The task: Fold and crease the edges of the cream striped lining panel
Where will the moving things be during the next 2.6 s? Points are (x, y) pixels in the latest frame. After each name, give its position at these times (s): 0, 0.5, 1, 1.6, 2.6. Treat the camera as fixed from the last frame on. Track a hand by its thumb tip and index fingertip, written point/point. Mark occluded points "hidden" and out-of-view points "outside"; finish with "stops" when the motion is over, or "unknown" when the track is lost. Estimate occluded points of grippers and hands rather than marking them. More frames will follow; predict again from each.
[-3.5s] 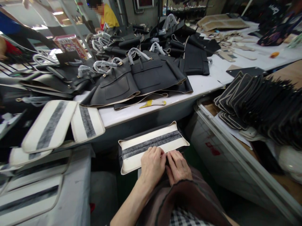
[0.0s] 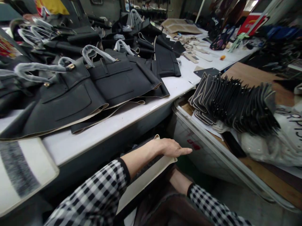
black bag with cream striped panel: (144, 176) (143, 177) (140, 177) (142, 170) (139, 170)
yellow curved creasing tool: hidden hidden hidden (184, 173) (177, 171)
left hand: (194, 152)/(182, 154) (192, 151)/(178, 159) (177, 164)/(179, 162) (174, 161)/(181, 151) (171, 157)/(179, 154)

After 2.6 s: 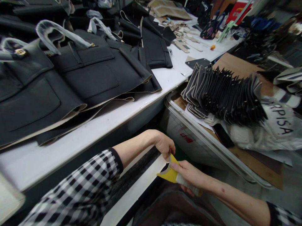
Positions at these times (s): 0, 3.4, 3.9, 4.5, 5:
yellow curved creasing tool: (174, 174) hidden (166, 140) (157, 132) (156, 134)
left hand: (167, 161)/(175, 156) (148, 140)/(148, 135) (149, 143)/(146, 132) (153, 143)/(145, 127) (151, 141)/(151, 139)

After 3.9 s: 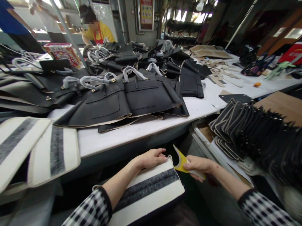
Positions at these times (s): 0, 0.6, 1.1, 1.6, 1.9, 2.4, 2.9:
black bag with cream striped panel: (144, 189) (147, 187) (147, 187) (145, 187) (146, 188) (141, 191) (135, 195)
yellow curved creasing tool: (184, 164) (177, 153) (176, 155) (177, 158) (177, 161) (174, 163) (121, 169)
left hand: (168, 160)/(166, 150) (172, 161)/(167, 145) (170, 159)/(170, 157) (170, 159)/(166, 163) (171, 159)/(166, 163) (154, 161)/(152, 152) (103, 181)/(113, 187)
right hand: (180, 164)/(183, 173) (165, 144)/(173, 147) (164, 147)/(171, 149) (164, 148)/(171, 151) (165, 149)/(172, 155) (162, 153)/(168, 156) (106, 165)/(122, 166)

